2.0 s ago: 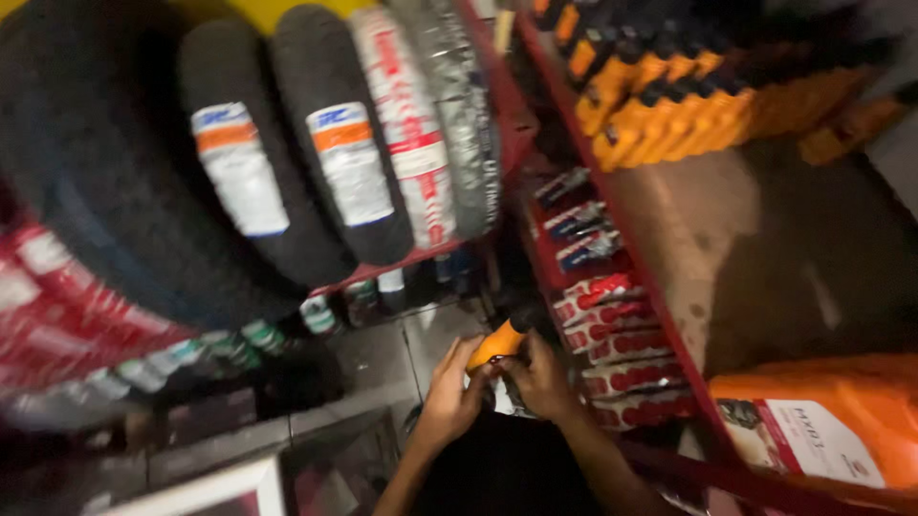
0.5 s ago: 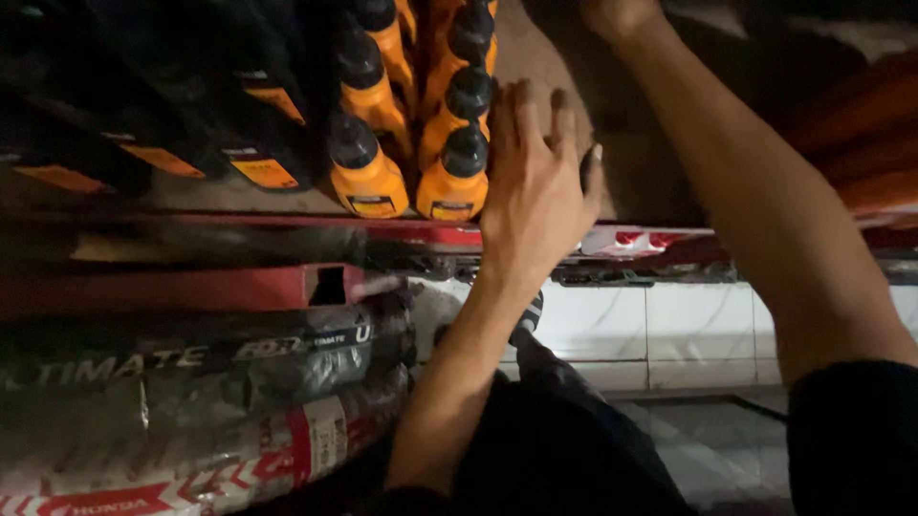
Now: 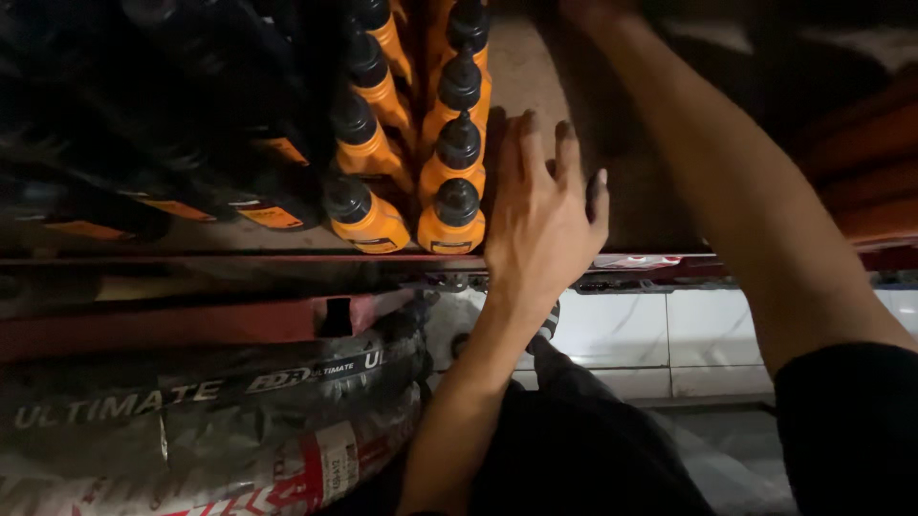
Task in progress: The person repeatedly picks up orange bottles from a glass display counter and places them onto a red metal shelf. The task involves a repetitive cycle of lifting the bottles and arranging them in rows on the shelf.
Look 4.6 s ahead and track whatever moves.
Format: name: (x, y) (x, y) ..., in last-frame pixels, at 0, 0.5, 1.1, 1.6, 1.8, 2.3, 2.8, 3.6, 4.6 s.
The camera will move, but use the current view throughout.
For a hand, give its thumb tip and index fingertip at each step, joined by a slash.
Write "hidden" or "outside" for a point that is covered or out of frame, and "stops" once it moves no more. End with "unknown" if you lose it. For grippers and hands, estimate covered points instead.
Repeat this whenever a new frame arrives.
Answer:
left hand: (601, 173)/(562, 124) (599, 172)/(560, 124) (593, 176)/(552, 140) (544, 379)/(512, 368) (559, 452)/(532, 444) outside outside outside outside

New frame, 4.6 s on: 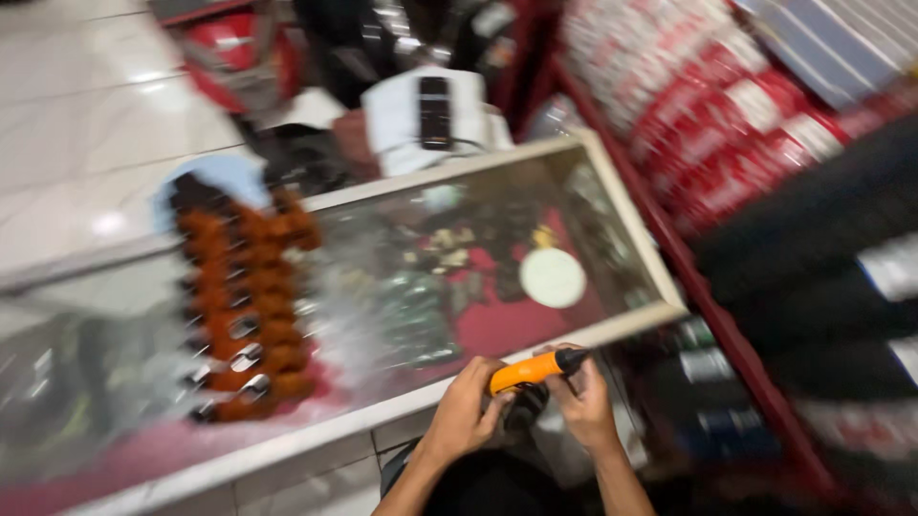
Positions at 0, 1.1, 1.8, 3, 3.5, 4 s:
orange bottle with black cap: (528, 371) (885, 498) outside outside outside outside
left hand: (511, 396)/(503, 366) (849, 493)/(856, 476) outside outside outside outside
right hand: (545, 378)/(551, 354) (814, 490)/(821, 487) outside outside outside outside

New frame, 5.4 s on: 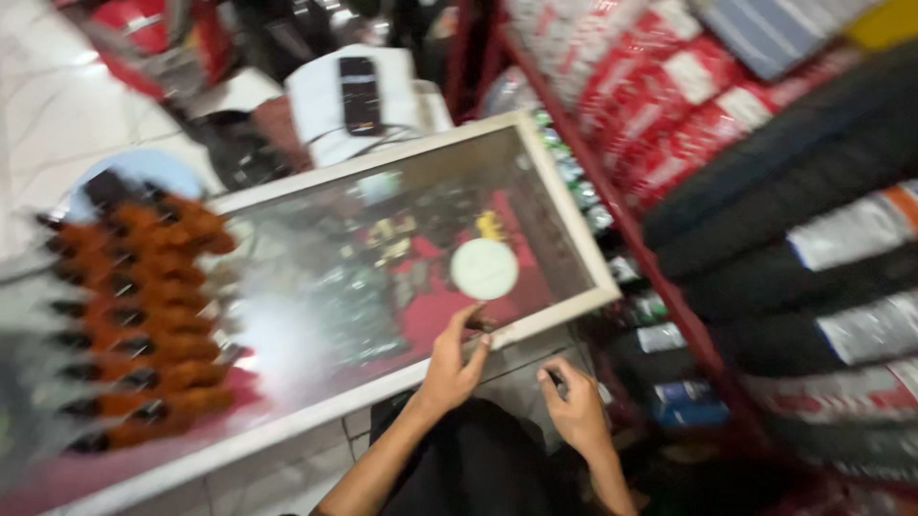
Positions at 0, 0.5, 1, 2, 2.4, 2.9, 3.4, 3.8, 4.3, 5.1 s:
orange bottle with black cap: (205, 234) (205, 234) (215, 237) (504, 377) (648, 387) (868, 513) outside outside outside outside
left hand: (484, 338)/(479, 304) (307, 376)/(296, 358) (308, 380)/(294, 361) (485, 407)/(483, 373) (641, 407)/(646, 380) (849, 507)/(873, 497) outside outside outside outside
right hand: (539, 374)/(543, 370) (305, 301)/(300, 269) (204, 240)/(217, 217) (516, 374)/(522, 356) (628, 402)/(637, 383) (806, 506)/(836, 513) outside outside outside outside

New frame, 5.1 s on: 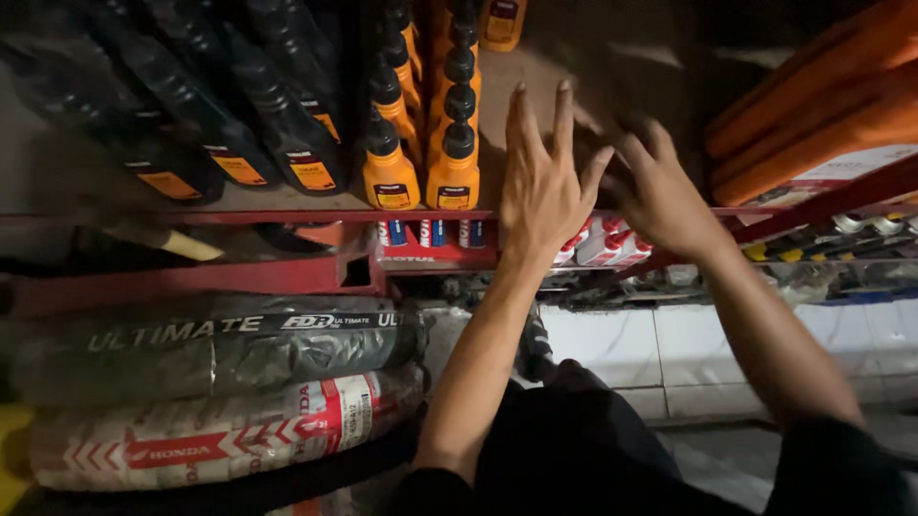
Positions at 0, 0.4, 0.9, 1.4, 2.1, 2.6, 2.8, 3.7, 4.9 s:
orange bottle with black cap: outside outside outside outside outside outside outside outside (704, 498)
left hand: (614, 146)/(560, 79) (599, 143)/(545, 88) (594, 146)/(540, 91) (571, 189)/(530, 155) (685, 505)/outside outside outside outside (727, 495)/(702, 507)
right hand: (603, 177)/(605, 130) (627, 176)/(630, 143) (624, 181)/(625, 151) (616, 203)/(614, 173) (592, 443)/(575, 447) outside outside outside (702, 468)/(663, 467)

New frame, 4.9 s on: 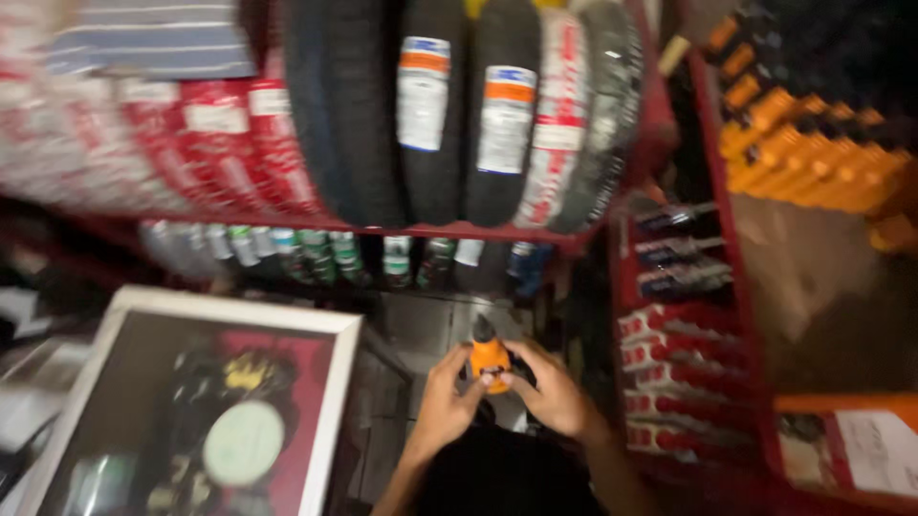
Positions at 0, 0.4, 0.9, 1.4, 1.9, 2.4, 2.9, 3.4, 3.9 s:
orange bottle with black cap: (489, 361) (584, 303) (742, 297) (898, 255) (894, 237) (892, 215) stops
left hand: (492, 378)/(486, 354) (580, 319)/(581, 295) (711, 263)/(745, 252) (809, 264)/(876, 209) (816, 252)/(861, 218) (804, 236)/(827, 221) (593, 268)/(605, 250) (448, 361)/(446, 339) outside
right hand: (503, 379)/(505, 346) (573, 326)/(591, 300) (699, 300)/(718, 297) (869, 262)/(910, 262) (858, 249)/(884, 264) (663, 313)/(682, 283) (608, 345)/(613, 328) (492, 350)/(484, 335) outside

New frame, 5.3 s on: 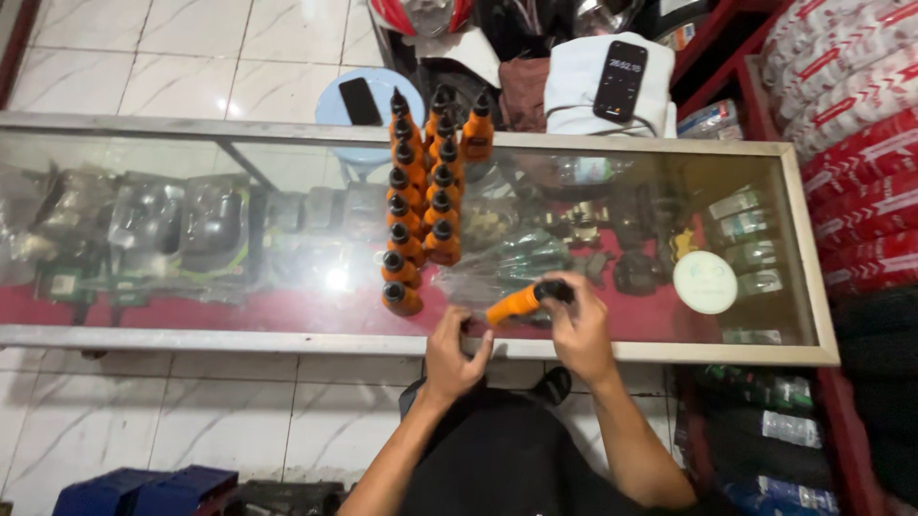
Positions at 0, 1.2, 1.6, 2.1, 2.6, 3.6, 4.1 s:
orange bottle with black cap: (519, 302) (880, 501) outside outside outside outside outside
left hand: (491, 332)/(476, 319) (878, 509)/(893, 486) outside outside outside outside outside
right hand: (548, 298)/(549, 277) (847, 500)/(863, 493) outside outside outside outside outside

